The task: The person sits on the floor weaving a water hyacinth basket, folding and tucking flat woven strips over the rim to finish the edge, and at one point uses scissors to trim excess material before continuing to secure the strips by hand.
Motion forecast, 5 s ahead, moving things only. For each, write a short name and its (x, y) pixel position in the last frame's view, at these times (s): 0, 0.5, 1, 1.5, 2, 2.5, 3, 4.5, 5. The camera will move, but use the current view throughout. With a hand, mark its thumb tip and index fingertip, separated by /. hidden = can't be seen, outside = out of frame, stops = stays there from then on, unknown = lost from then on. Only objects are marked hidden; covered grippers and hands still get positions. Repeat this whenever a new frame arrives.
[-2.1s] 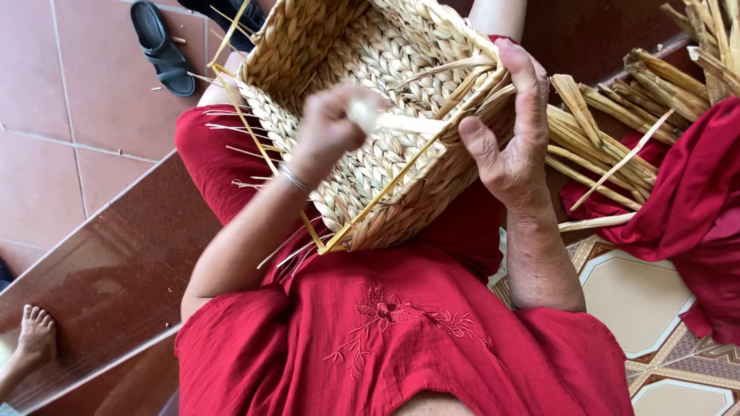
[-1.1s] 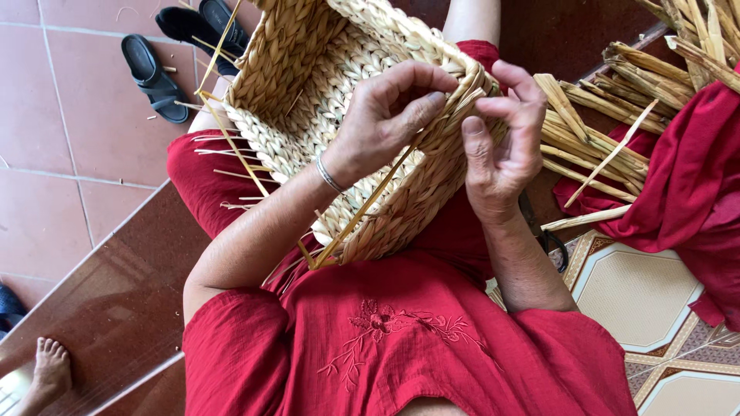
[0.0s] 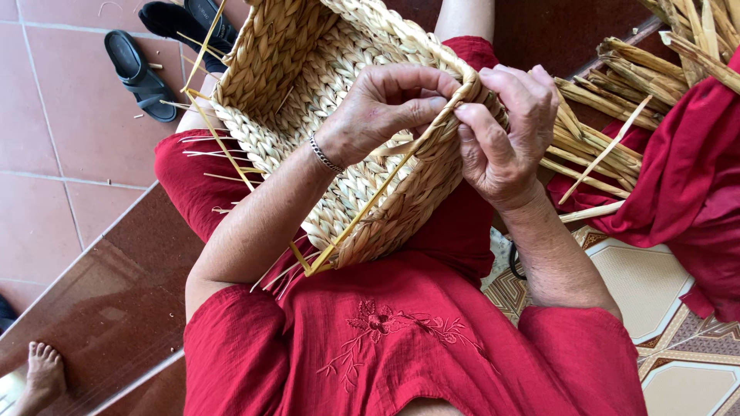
woven water hyacinth basket: (356, 129) (354, 128) (357, 130) (353, 116) (362, 120) (361, 105) (358, 99) (320, 143) (330, 135)
black-handled scissors: (516, 260) (516, 260) (516, 260) (516, 260) (516, 260) (516, 260) (516, 260) (530, 236) (573, 251)
thin tan hyacinth strip: hidden hidden (434, 75) (417, 65) (462, 62) (425, 53) (425, 53) (425, 53) hidden
left hand: (440, 106)/(456, 89) (449, 88)/(447, 83) (419, 90)/(422, 99) (431, 130)/(428, 118) (460, 83)/(451, 72) (214, 132)/(172, 107) (288, 155)/(279, 124) (283, 152)/(287, 137) (410, 139)/(404, 126)
right hand: (455, 122)/(461, 108) (463, 124)/(484, 82) (459, 116)/(473, 76) (498, 75)/(497, 64) (542, 104)/(544, 90) (557, 99)/(572, 50) (501, 67)/(501, 14) (533, 261)/(543, 247) (561, 269)/(563, 244)

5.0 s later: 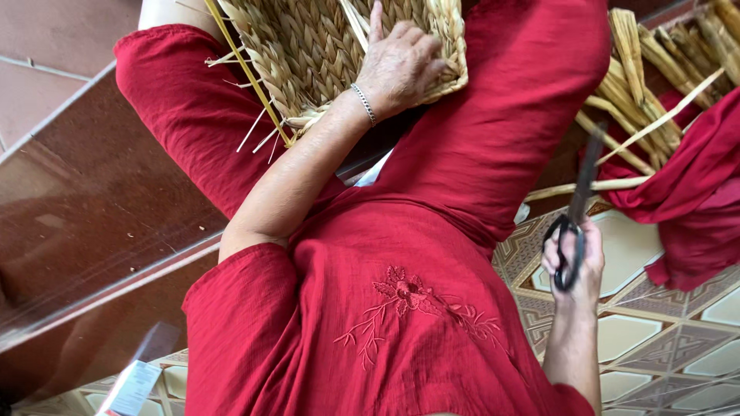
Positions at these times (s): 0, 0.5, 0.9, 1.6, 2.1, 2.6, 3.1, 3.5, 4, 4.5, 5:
woven water hyacinth basket: (341, 40) (349, 34) (350, 36) (350, 42) (348, 41) (348, 40) (347, 34) (350, 34) (356, 29) (356, 14) (354, 17)
black-handled scissors: (575, 217) (510, 176) (498, 167) (496, 171) (475, 143) (498, 143) (519, 39) (503, 29) (477, 25) (499, 4) (519, 67)
thin tan hyacinth strip: hidden hidden hidden (443, 61) (437, 31) (377, 2) hidden hidden hidden hidden hidden
left hand: (441, 66)/(437, 46) (446, 76)/(437, 71) (449, 83)/(440, 77) (431, 79)/(424, 63) (431, 82)/(425, 70) (411, 59)/(414, 49) (460, 96)/(455, 78) (452, 88)/(448, 76) (314, 46)/(309, 39) (328, 3)/outside outside
right hand: (571, 238)/(572, 210) (552, 175)/(489, 179) (531, 165)/(476, 174) (541, 183)/(474, 173) (524, 136)/(455, 153) (506, 147)/(476, 138) (490, 59)/(514, 29) (469, 59)/(503, 23) (457, 56)/(487, 22) (475, 25)/(499, 8) (555, 75)/(505, 70)

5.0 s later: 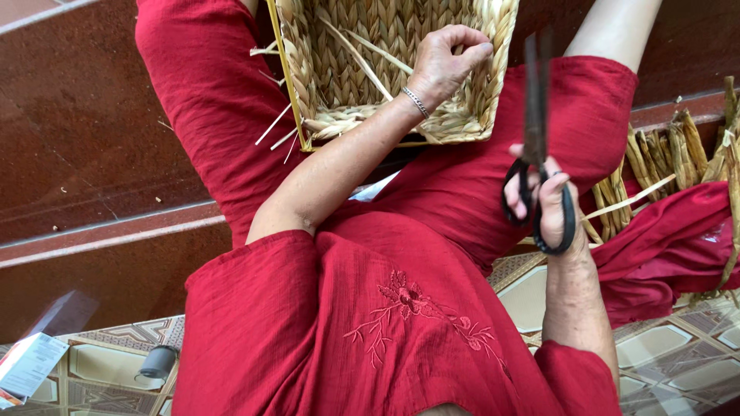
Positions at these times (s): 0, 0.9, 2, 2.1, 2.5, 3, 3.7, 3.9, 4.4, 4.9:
woven water hyacinth basket: (393, 55) (392, 51) (407, 52) (407, 52) (404, 68) (418, 57) (428, 53) (430, 49) (431, 53) (434, 46)
black-handled scissors: (535, 159) (500, 131) (535, 111) (540, 119) (529, 136) (491, 105) (484, 97) (484, 97) (489, 94) (480, 99)
left hand: (497, 38)/(493, 34) (478, 28)/(477, 35) (379, 104)/(374, 80) (382, 103)/(378, 79) (454, 91)/(456, 87) (470, 86)/(471, 83) (465, 82)/(466, 88) (463, 82)/(466, 87) (444, 79)/(463, 81) (452, 82)/(459, 76)
right hand: (562, 176)/(515, 148) (502, 142)/(489, 132) (548, 127)/(517, 106) (556, 141)/(521, 115) (514, 181)/(540, 122) (509, 113)/(524, 107) (500, 112)/(510, 112) (501, 127)/(511, 127) (509, 97)/(529, 91) (498, 109)/(505, 104)

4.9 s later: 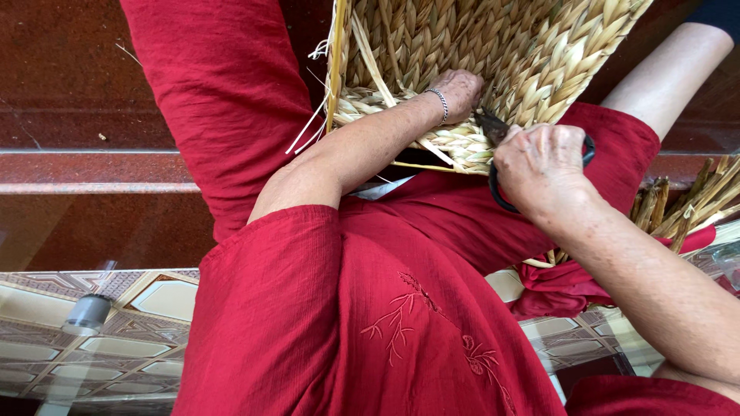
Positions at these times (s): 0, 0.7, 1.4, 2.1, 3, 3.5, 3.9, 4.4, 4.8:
woven water hyacinth basket: (472, 64) (472, 47) (473, 43) (471, 36) (473, 23) (437, 71) (435, 94) (430, 77) (533, 140)
black-handled scissors: (503, 136) (493, 131) (491, 127) (483, 125) (487, 140) (597, 232) (551, 255) (506, 253) (518, 273)
wide pale hyacinth strip: (375, 72) (375, 72) (375, 72) (375, 72) (375, 72) (375, 72) (375, 72) (375, 72) (525, 152)
left hand: (474, 101)/(481, 95) (477, 99)/(483, 90) (475, 101)/(481, 93) (475, 97)/(479, 92) (476, 70)/(467, 77) unknown
right hand: (518, 154)/(524, 150) (503, 156)/(504, 156) (499, 152)/(505, 148) (485, 150)/(489, 144) (472, 169)/(502, 130) (558, 226)/(598, 212) (525, 246)/(545, 247) (476, 238)/(501, 241) (492, 242)/(511, 242)

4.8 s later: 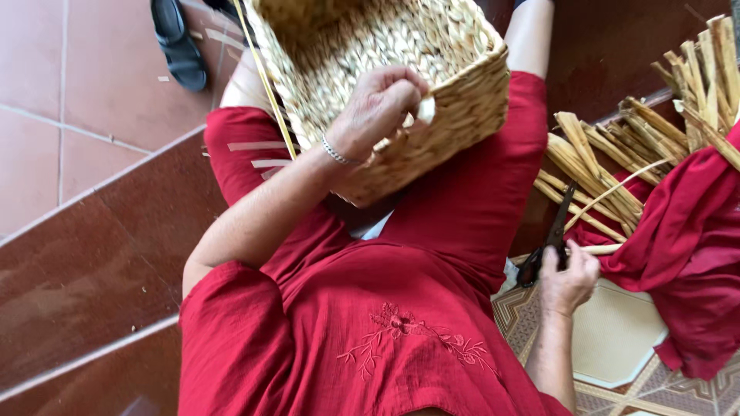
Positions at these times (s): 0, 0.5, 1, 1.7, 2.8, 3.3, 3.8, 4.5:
woven water hyacinth basket: (382, 81) (436, 114) (439, 117) (439, 120) (428, 119) (433, 122) (422, 116) (429, 120)
wide pale hyacinth strip: (425, 110) (488, 136) (518, 176) (481, 240) (476, 192) (473, 233) (430, 146) (463, 201)
left hand: (412, 97)/(426, 99) (480, 137)/(496, 124) (474, 144)/(483, 122) (500, 186)/(509, 145) (495, 133)/(472, 125) (498, 125)/(489, 126) (429, 142)/(420, 155) (439, 136)/(438, 119)
right hand: (549, 248)/(569, 236) (483, 179)/(486, 157) (548, 175)/(534, 195) (494, 287)/(495, 276) (464, 217)/(479, 229) (468, 284)/(476, 284) (462, 203)/(446, 197) (458, 230)/(473, 230)

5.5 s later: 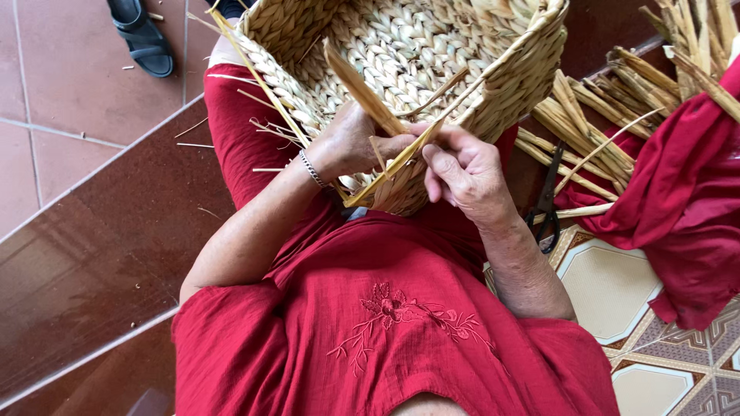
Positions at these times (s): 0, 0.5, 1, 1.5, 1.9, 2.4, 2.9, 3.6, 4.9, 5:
wide pale hyacinth strip: (370, 102) (430, 145) (438, 159) (406, 197) (420, 138) (435, 152) (420, 199) (426, 132) (431, 157) (430, 162)
left hand: (417, 142)/(402, 135) (402, 154)/(394, 141) (407, 166)/(407, 150) (411, 138)/(418, 126) (418, 134)/(398, 143) (405, 155)/(410, 140) (420, 172)/(418, 145) (414, 136)/(423, 128) (419, 168)/(416, 134) (420, 169)/(415, 135)
right hand: (431, 152)/(421, 126) (436, 164)/(446, 166) (421, 174)/(442, 195) (422, 257)/(425, 243) (438, 145)/(428, 131) (425, 163)/(451, 180) (397, 238)/(421, 231) (433, 161)/(431, 124) (433, 179)/(451, 179) (430, 188)/(447, 184)

